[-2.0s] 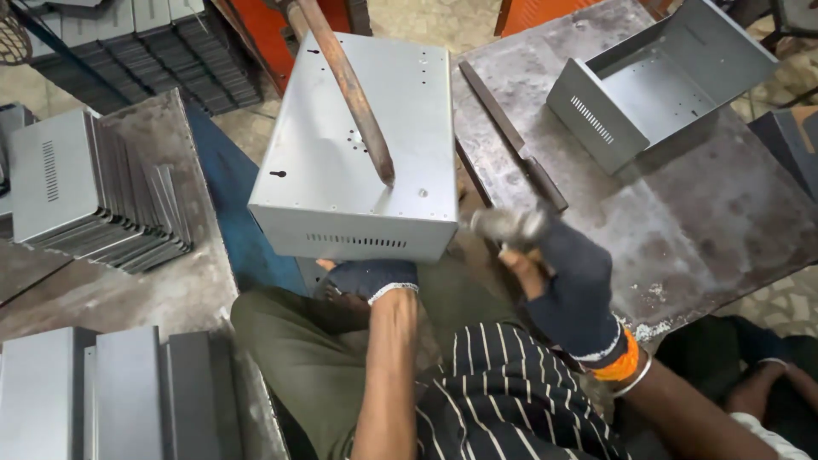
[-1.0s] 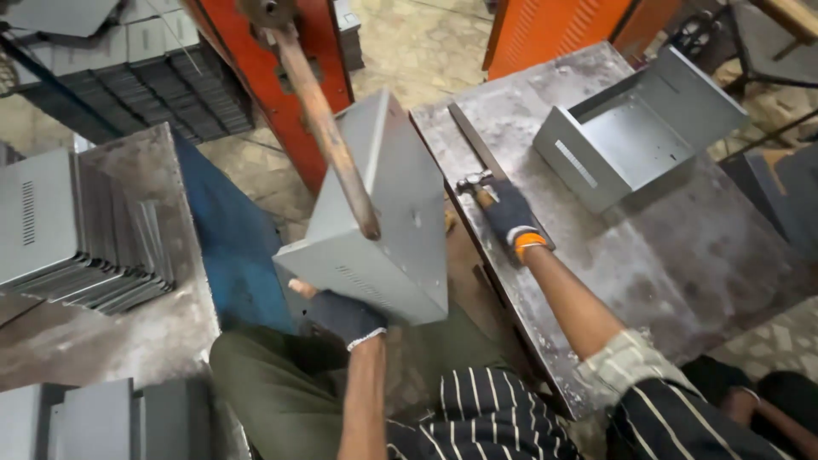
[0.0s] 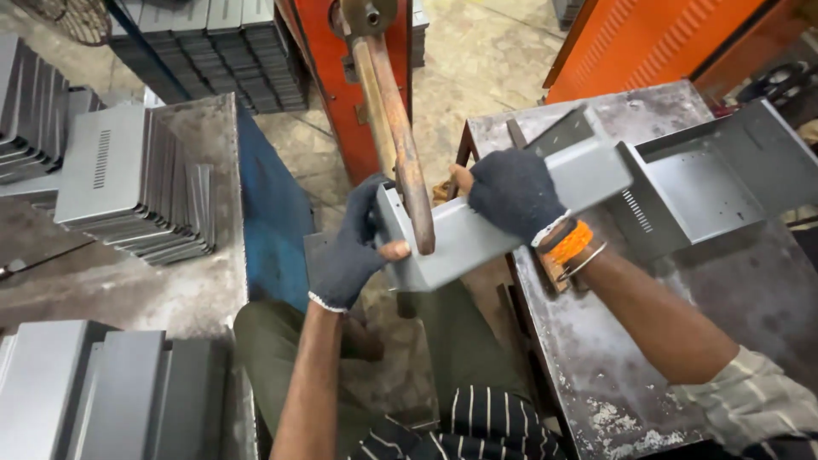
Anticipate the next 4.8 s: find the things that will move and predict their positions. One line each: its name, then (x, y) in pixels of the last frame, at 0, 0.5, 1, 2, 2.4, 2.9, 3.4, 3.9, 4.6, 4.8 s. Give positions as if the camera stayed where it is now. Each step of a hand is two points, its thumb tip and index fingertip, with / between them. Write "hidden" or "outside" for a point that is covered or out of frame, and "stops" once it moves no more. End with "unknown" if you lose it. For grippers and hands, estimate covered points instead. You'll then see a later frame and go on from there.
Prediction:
grey sheet-metal enclosure with vented ends: (498, 211) (511, 193) (512, 194) (502, 178) (503, 178) (512, 193) (412, 307) (383, 327) (296, 215) (294, 213)
left hand: (408, 246)/(385, 180) (419, 262)/(386, 198) (417, 258)/(384, 194) (408, 226)/(383, 174) (350, 201)/(395, 183) (326, 222)/(386, 197) (283, 295)/(323, 278) (340, 278)/(326, 321) (376, 188)/(355, 200) (380, 187)/(358, 200)
right hand: (455, 173)/(481, 190) (455, 172)/(489, 192) (457, 169)/(490, 188) (447, 156)/(477, 171) (445, 159)/(478, 173) (447, 184)/(487, 195) (496, 262)/(495, 279) (541, 266)/(492, 249) (425, 257)/(436, 197) (428, 259)/(435, 202)

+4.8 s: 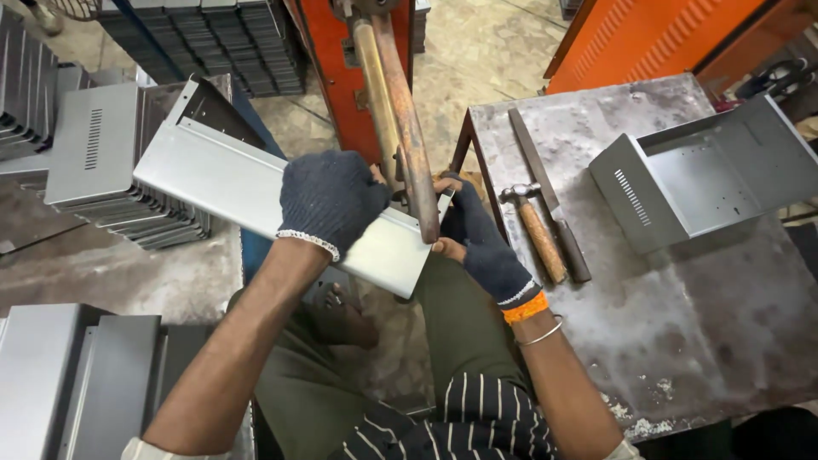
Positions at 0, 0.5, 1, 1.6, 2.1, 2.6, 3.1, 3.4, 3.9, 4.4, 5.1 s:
grey sheet-metal enclosure with vented ends: (291, 198) (290, 195) (291, 170) (296, 182) (295, 165) (301, 239) (355, 344) (382, 343) (380, 359) (373, 344) outside
ball-peen hammer with wooden handle: (534, 230) (534, 230) (534, 230) (534, 230) (534, 230) (534, 230) (536, 265) (550, 372) (546, 381) (521, 204) (557, 205)
left hand: (378, 173)/(356, 186) (381, 179)/(360, 191) (386, 187)/(370, 191) (395, 158)/(373, 162) (398, 162)/(378, 166) (390, 204)/(371, 210) (384, 242)/(370, 264) (393, 242)/(378, 264) (391, 246)/(378, 266) (390, 261)/(380, 283) (793, 381)/(792, 325)
right hand: (426, 245)/(433, 188) (433, 248)/(434, 192) (434, 243)/(438, 193) (487, 166)/(436, 172) (490, 170)/(443, 178) (486, 199)/(462, 193) (528, 244)/(530, 250) (528, 346)/(524, 343) (524, 344)/(518, 342) (514, 214)/(518, 184) outside

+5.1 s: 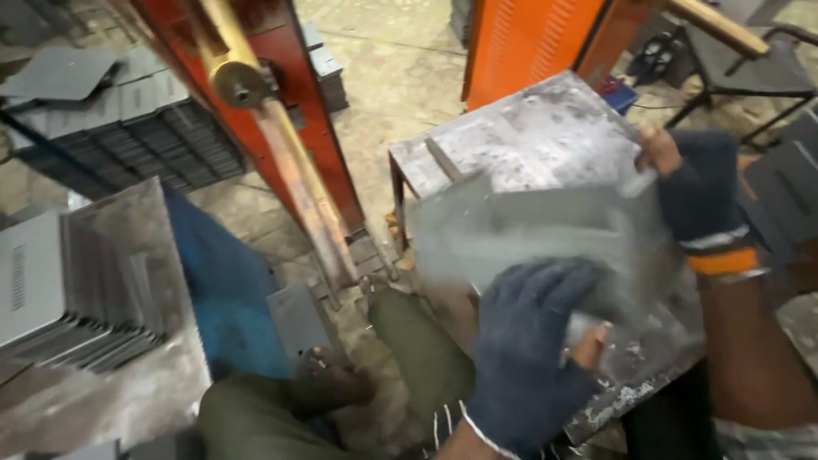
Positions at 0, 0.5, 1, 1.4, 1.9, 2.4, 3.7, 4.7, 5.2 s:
grey sheet-metal enclosure with vented ends: (550, 249) (611, 140) (476, 225) (476, 225) (476, 225) (476, 225) hidden hidden hidden
ball-peen hammer with wooden handle: (460, 218) (480, 213) (452, 218) (418, 282) stops
bent grey metal panel with keyholes: outside outside outside outside outside outside (420, 237) hidden hidden
grey vented metal end plate: (23, 279) (23, 279) (23, 279) (23, 279) (23, 279) (23, 279) (23, 279) (23, 279) outside
left hand: (597, 318)/(579, 274) (499, 251)/(497, 240) (413, 275)/(416, 273) (117, 394)/(102, 379) outside outside (404, 317)/(405, 312) (16, 288)/outside outside
right hand: (637, 130)/(635, 176) (544, 172)/(550, 164) (453, 244)/(456, 233) (215, 384)/(211, 364) (159, 432)/(148, 414) outside/(59, 457) (424, 287)/(412, 281) unknown

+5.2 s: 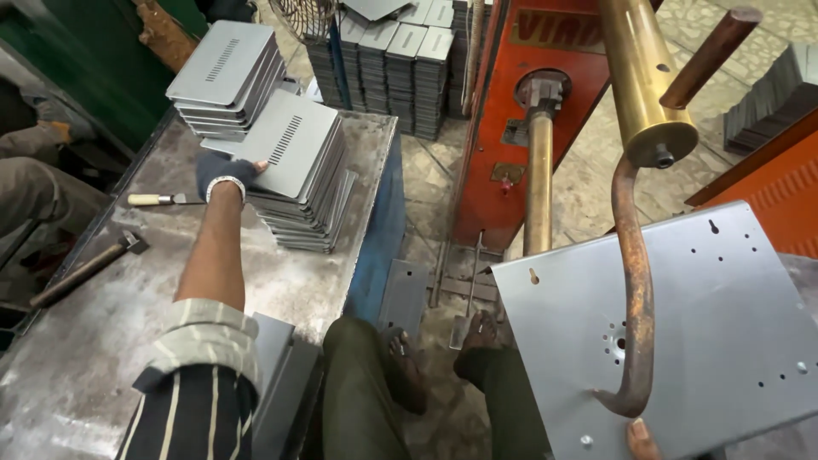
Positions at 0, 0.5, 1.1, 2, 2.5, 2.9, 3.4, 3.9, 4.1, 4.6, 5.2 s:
bent grey metal panel with keyholes: hidden hidden (661, 354) (649, 348) (667, 355) (693, 344) (697, 312) (698, 300) (697, 294) (714, 313) (665, 342)
grey vented metal end plate: (284, 141) (295, 145) (460, 340) (492, 363) (501, 365) (527, 353) (538, 316) (534, 300) (533, 293) (544, 301) (584, 423)
left hand: (262, 163)/(237, 158) (283, 207)/(292, 189) (455, 351)/(472, 358) (477, 357)/(521, 339) (546, 442)/(487, 347) outside/(516, 335) (594, 425)/(521, 298) (581, 407)/(522, 282) (577, 404)/(517, 278) (574, 429)/(525, 295) (504, 352)/(513, 310)

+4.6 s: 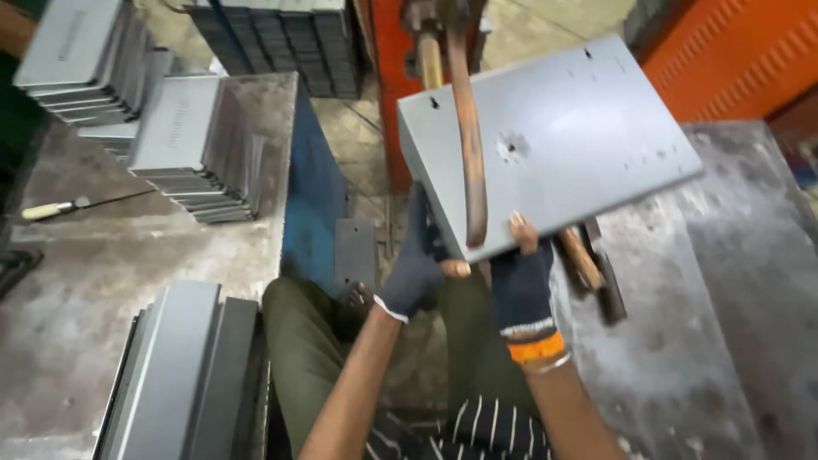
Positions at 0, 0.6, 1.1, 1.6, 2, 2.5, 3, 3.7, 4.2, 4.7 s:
bent grey metal panel with keyholes: (543, 144) (505, 176) (528, 152) (523, 151) (531, 149) (532, 152) (540, 152) (537, 137) (544, 152) (490, 150)
grey vented metal end plate: (427, 185) (476, 276) (508, 269) (502, 264) (507, 266) (508, 270) (511, 272) (532, 257) (542, 271) hidden
left hand: (467, 282)/(419, 190) (389, 231)/(396, 197) (418, 241)/(434, 218) (415, 239)/(430, 210) (418, 238)/(432, 215) (420, 239)/(434, 215) (416, 236)/(433, 214) (472, 254)/(451, 208) (469, 266)/(437, 215) (412, 254)/(390, 215)
right hand: (521, 232)/(513, 214) (578, 225)/(551, 213) (603, 217)/(584, 213) (606, 212)/(585, 204) (610, 215)/(584, 207) (610, 219)/(582, 209) (613, 224)/(588, 218) (623, 190)/(592, 182) (623, 207)/(593, 193) (568, 211)/(541, 198)

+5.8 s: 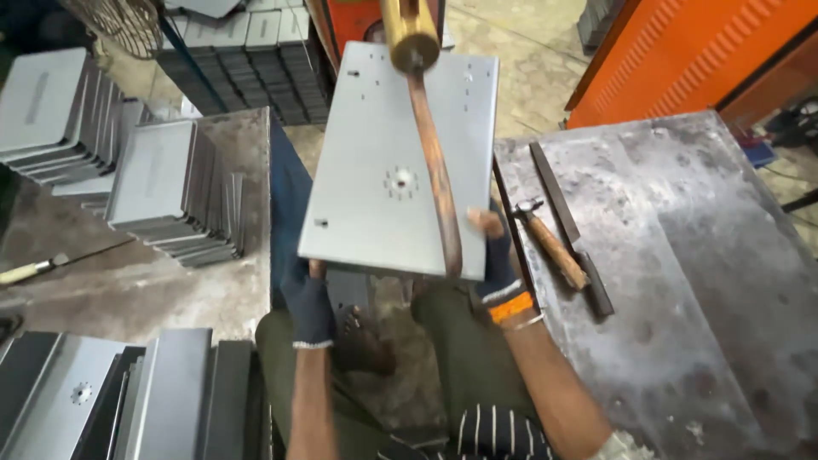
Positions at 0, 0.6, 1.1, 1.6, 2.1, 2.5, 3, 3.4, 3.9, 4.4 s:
ball-peen hammer with wooden handle: (550, 243) (550, 243) (550, 243) (550, 243) (550, 243) (534, 249) (498, 391) (515, 374) (538, 252) hidden
bent grey metal panel with keyholes: (405, 160) (463, 198) (462, 201) (484, 219) (477, 206) (456, 204) (456, 227) (448, 225) (461, 216) (480, 228)
grey vented metal end plate: hidden (433, 306) (401, 276) (406, 276) (394, 291) (393, 299) (407, 319) (411, 321) (406, 310) (400, 291)
left hand: (313, 253)/(310, 242) (348, 250)/(343, 236) (358, 212)/(372, 239) (374, 196)/(379, 223) (346, 238)/(357, 247) (335, 245)/(357, 261) (340, 247)/(366, 277) (339, 253)/(364, 279) (343, 248)/(367, 270) (363, 218)/(377, 247)
right hand: (470, 214)/(456, 200) (501, 238)/(480, 230) (476, 245)/(467, 243) (470, 182)/(476, 177) (562, 177)/(569, 180) (526, 243)/(531, 242) (476, 351)/(491, 333) (479, 336)/(486, 335) (511, 238)/(527, 231) (511, 197)/(515, 182)

